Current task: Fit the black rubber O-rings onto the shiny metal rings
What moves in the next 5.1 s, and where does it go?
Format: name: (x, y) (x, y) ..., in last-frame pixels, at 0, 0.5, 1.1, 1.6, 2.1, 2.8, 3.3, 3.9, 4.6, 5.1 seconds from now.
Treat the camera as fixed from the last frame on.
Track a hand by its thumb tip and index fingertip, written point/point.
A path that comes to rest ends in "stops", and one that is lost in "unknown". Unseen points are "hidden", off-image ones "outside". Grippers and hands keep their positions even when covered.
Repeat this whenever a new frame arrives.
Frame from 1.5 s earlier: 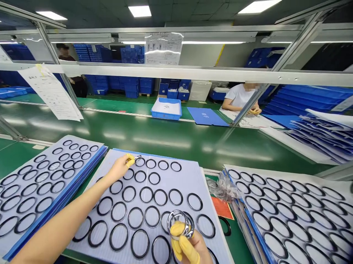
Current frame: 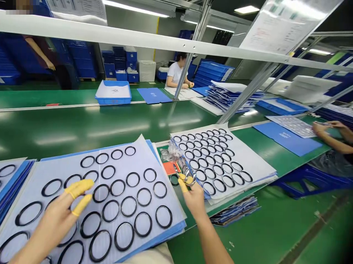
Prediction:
stack of shiny metal rings: (186, 176) (183, 175) (167, 190) (146, 198) (141, 195) (141, 199) (139, 204) (144, 200) (143, 207) (143, 207)
shiny metal ring: (178, 172) (171, 177) stops
shiny metal ring: (88, 161) (88, 161) (101, 176) (128, 209) (127, 217) (128, 224) hidden hidden hidden hidden
shiny metal ring: (102, 158) (102, 158) (102, 158) (102, 158) (102, 158) (102, 158) (102, 158) (105, 157) (131, 212) (132, 212)
left hand: (87, 198)/(90, 185) (76, 171)/(76, 167) (87, 170)/(91, 167) (109, 213)/(112, 193) (115, 236)/(118, 202) (117, 246)/(117, 206) (107, 173)/(109, 164) (102, 160)/(104, 160) (117, 200)/(122, 189) (119, 193)/(124, 184)
right hand: (178, 182)/(176, 180) (180, 182)/(182, 184) (164, 196)/(161, 192) (140, 218)/(133, 218) (143, 208)/(138, 218) (143, 211)/(137, 219) (144, 209)/(137, 213) (147, 205)/(142, 209) (143, 227)/(132, 230) (143, 228)/(136, 233)

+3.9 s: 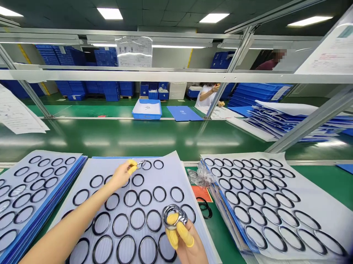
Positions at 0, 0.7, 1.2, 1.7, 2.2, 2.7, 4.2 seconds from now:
stack of shiny metal rings: (174, 216) (177, 220) (176, 220) (174, 223) (181, 212) (186, 219) (181, 222)
shiny metal ring: (139, 164) (164, 221) (164, 223) hidden hidden hidden hidden
shiny metal ring: (146, 165) (146, 165) (146, 165) (146, 165) (159, 182) (171, 211) hidden
left hand: (138, 166)/(139, 167) (157, 203)/(158, 196) (156, 199)/(158, 193) (148, 170)/(147, 166) (154, 173)/(155, 171) (167, 196)/(166, 190) (162, 168)/(161, 163)
right hand: (178, 222)/(171, 224) (179, 238)/(165, 239) (178, 241)/(169, 245) (182, 236)/(171, 233) (182, 222)/(175, 222) (188, 233)/(174, 234) (188, 233)/(179, 230)

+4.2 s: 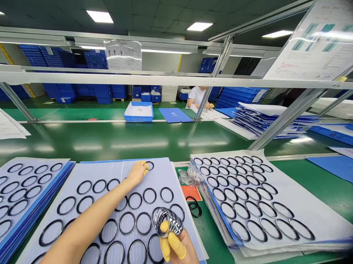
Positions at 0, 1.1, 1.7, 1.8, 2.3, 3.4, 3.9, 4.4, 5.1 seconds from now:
stack of shiny metal rings: (168, 221) (170, 227) (165, 229) (160, 228) (149, 243) (152, 242) (154, 237) (156, 246) (151, 245)
shiny metal ring: (149, 166) (158, 227) (156, 230) hidden hidden hidden hidden hidden hidden
left hand: (152, 169)/(151, 165) (152, 205)/(157, 198) (149, 209)/(153, 202) (150, 217)/(155, 203) (150, 223)/(160, 225) (127, 217)/(134, 214) (140, 257)/outside (135, 253)/outside (150, 250)/(152, 257)
right hand: (173, 232)/(166, 230) (172, 248)/(158, 245) (162, 253)/(153, 244) (159, 251)/(151, 245) outside (134, 258)/(130, 261) (129, 263)/outside outside/(130, 249) outside/(139, 217)

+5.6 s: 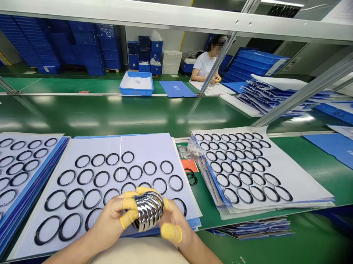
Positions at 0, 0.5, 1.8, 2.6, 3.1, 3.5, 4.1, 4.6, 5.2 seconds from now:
stack of shiny metal rings: (148, 210) (143, 205) (143, 209) (139, 212) (135, 211) (139, 214) (141, 213) (140, 212) (140, 210)
left hand: (140, 212)/(145, 218) (141, 207)/(143, 209) (148, 214)/(142, 223) (140, 215)/(134, 225) (129, 205)/(134, 219) (132, 206)/(138, 219) (137, 215)/(138, 222) (143, 217)/(136, 223) (141, 211)/(138, 222)
right hand: (166, 231)/(144, 203) (151, 220)/(149, 184) (158, 196)/(144, 184) (163, 195)/(150, 190) (139, 232)/(139, 245) (137, 242)/(132, 253) outside/(129, 263) outside (131, 259)/(127, 252)

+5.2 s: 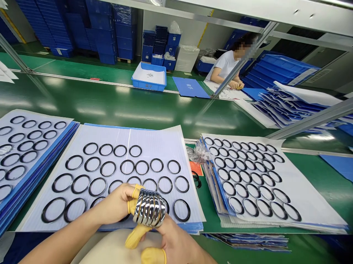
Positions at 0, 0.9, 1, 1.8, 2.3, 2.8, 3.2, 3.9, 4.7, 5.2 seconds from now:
stack of shiny metal rings: (150, 208) (150, 204) (150, 204) (147, 205) (151, 212) (156, 210) (154, 213) (160, 214) (152, 217) (154, 219)
left hand: (151, 209)/(147, 220) (155, 209)/(154, 215) (156, 210)/(155, 216) (146, 204)/(147, 211) (143, 203)/(145, 218) (138, 208)/(127, 217) (133, 257)/(132, 251) (151, 211)/(148, 232) (141, 201)/(149, 218) (136, 243)/(130, 247)
right hand: (142, 259)/(135, 248) (147, 222)/(151, 229) (148, 224)/(153, 231) (147, 228)/(155, 235) (142, 249)/(129, 231) (144, 236)/(134, 227) (131, 246)/(134, 231) unknown

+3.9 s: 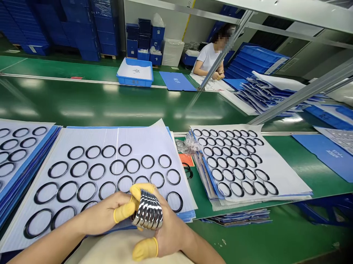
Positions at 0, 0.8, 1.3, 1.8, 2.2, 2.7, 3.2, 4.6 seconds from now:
stack of shiny metal rings: (148, 210) (140, 214) (143, 216) (149, 217) (149, 216) (146, 212) (136, 200) (138, 194)
left hand: (137, 210)/(138, 231) (129, 200)/(138, 216) (125, 244)/(118, 249) (135, 220)/(140, 242) (143, 216)/(145, 231) (142, 220)/(136, 214) (132, 210)/(129, 203) (137, 195)/(140, 197)

